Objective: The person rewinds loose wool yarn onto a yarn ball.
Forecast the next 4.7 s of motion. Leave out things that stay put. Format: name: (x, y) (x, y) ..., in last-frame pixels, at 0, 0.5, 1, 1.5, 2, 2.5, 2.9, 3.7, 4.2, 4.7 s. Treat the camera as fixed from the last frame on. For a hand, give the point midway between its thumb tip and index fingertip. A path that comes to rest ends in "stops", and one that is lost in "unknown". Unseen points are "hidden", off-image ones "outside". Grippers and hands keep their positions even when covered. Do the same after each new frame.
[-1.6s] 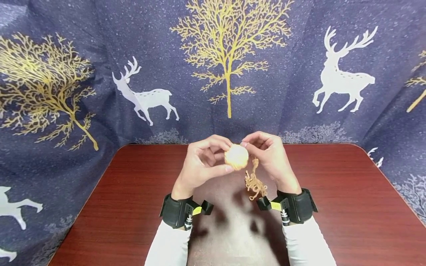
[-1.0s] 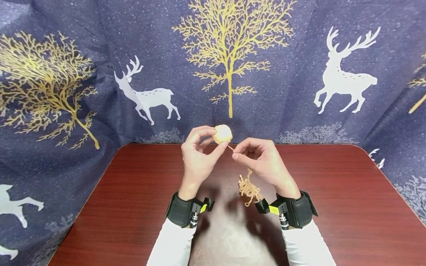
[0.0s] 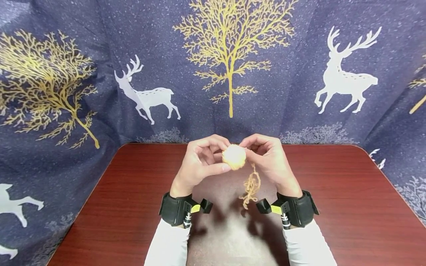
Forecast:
pale yellow yarn ball: (234, 157) (221, 136) (219, 134) (226, 146) (236, 164) (224, 137) (228, 152) (225, 143) (200, 129) (191, 127)
loose tangled yarn strand: (251, 188) (242, 197) (241, 197) (242, 196) (246, 195) (245, 196) (243, 195) (245, 195) (247, 187) (296, 178)
left hand: (228, 161) (216, 141) (216, 135) (226, 146) (233, 166) (222, 140) (228, 155) (218, 144) (195, 129) (186, 127)
right hand: (239, 151) (229, 157) (228, 157) (234, 153) (240, 150) (232, 155) (237, 152) (234, 155) (248, 152) (283, 157)

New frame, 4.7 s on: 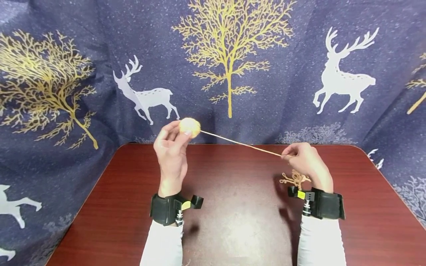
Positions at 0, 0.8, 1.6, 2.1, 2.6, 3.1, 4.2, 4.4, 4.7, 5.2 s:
pale yellow yarn ball: (190, 127) (218, 137) (220, 138) (221, 137) (236, 168) (227, 147) (234, 166) (229, 152) (221, 137) (223, 137)
loose tangled yarn strand: (295, 178) (290, 178) (289, 178) (289, 178) (266, 185) (253, 188) (250, 177) (243, 180) stops
left hand: (185, 127) (212, 137) (214, 139) (219, 138) (235, 169) (223, 148) (231, 168) (225, 155) (216, 140) (219, 136)
right hand: (282, 157) (230, 149) (234, 149) (233, 154) (243, 148) (234, 156) (239, 151) (235, 153) (229, 157) (230, 156)

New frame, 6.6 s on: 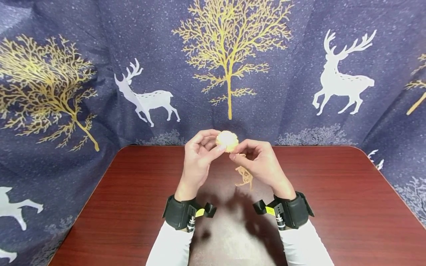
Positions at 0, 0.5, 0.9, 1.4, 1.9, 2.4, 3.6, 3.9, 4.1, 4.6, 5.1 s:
pale yellow yarn ball: (227, 141) (225, 152) (234, 170) (223, 143) (227, 155) (233, 168) (231, 170) (235, 175) (228, 157) (219, 137) (234, 170)
loose tangled yarn strand: (244, 175) (247, 176) (254, 173) (245, 187) (246, 188) (249, 181) (250, 181) (255, 175) (250, 178) (242, 182) (248, 184)
left hand: (222, 141) (227, 151) (233, 170) (218, 143) (230, 156) (231, 169) (232, 171) (233, 175) (223, 159) (218, 138) (235, 170)
right hand: (232, 157) (236, 153) (241, 149) (232, 159) (237, 153) (241, 148) (243, 152) (244, 147) (240, 151) (234, 166) (238, 157)

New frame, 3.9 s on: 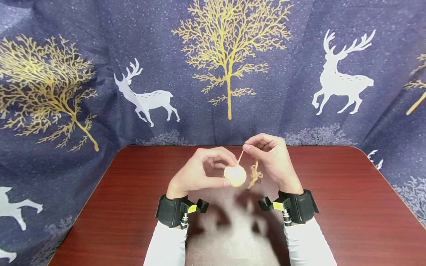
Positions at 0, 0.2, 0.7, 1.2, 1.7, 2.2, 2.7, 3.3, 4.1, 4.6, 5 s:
pale yellow yarn ball: (235, 175) (228, 157) (219, 136) (234, 170) (231, 170) (222, 140) (227, 147) (231, 165) (216, 139) (232, 165) (233, 157)
loose tangled yarn strand: (255, 174) (250, 178) (242, 181) (248, 184) (244, 183) (245, 178) (247, 174) (254, 174) (243, 177) (251, 170) (248, 173)
left hand: (233, 174) (223, 159) (218, 138) (235, 170) (230, 169) (215, 140) (228, 148) (230, 164) (215, 139) (231, 165) (229, 159)
right hand: (244, 147) (240, 151) (234, 165) (238, 157) (238, 156) (234, 158) (235, 156) (239, 152) (230, 158) (243, 147) (239, 149)

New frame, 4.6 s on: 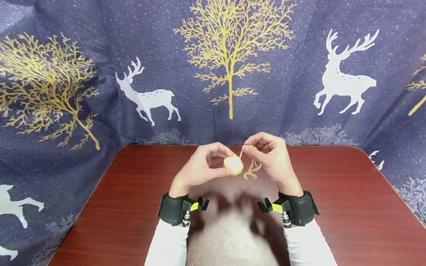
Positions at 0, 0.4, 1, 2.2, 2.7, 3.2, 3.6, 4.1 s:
pale yellow yarn ball: (233, 165) (234, 157) (225, 138) (229, 146) (198, 131) (194, 128) (224, 140) (227, 141)
loose tangled yarn strand: (252, 170) (250, 173) (244, 177) (250, 167) (264, 154) (282, 160) (246, 181) (245, 181)
left hand: (232, 165) (230, 158) (222, 139) (226, 149) (194, 132) (190, 130) (220, 141) (222, 142)
right hand: (244, 147) (241, 149) (231, 156) (236, 154) (252, 160) (277, 166) (245, 155) (231, 154)

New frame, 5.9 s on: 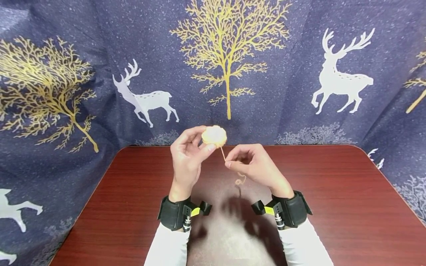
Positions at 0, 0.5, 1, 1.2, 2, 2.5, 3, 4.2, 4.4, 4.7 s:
pale yellow yarn ball: (214, 136) (223, 151) (237, 171) (236, 160) (226, 151) (234, 166) (226, 146) (228, 157) (222, 144) (219, 137)
loose tangled yarn strand: (240, 178) (249, 176) (259, 175) (251, 177) (251, 174) (253, 172) (246, 174) (246, 148) (239, 151) (235, 152)
left hand: (211, 138) (224, 152) (235, 173) (233, 162) (227, 151) (231, 168) (222, 148) (226, 157) (218, 145) (218, 139)
right hand: (227, 164) (235, 155) (240, 148) (236, 151) (236, 152) (240, 150) (232, 155) (238, 150) (232, 154) (228, 155)

